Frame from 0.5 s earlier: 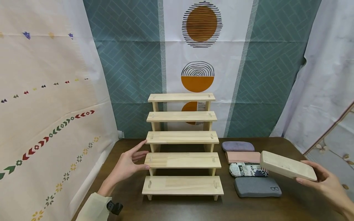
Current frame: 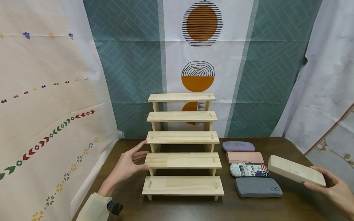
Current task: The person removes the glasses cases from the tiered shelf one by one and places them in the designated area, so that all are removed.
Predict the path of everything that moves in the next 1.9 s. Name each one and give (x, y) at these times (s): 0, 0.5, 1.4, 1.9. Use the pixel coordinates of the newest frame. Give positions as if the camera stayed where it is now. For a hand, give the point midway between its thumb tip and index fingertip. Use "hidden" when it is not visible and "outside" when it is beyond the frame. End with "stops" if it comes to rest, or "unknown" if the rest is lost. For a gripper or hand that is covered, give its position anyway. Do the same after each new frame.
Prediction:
beige glasses case: (296, 171) (303, 176) (302, 179) (302, 180)
right hand: (306, 172) (314, 178) (313, 181) (313, 186)

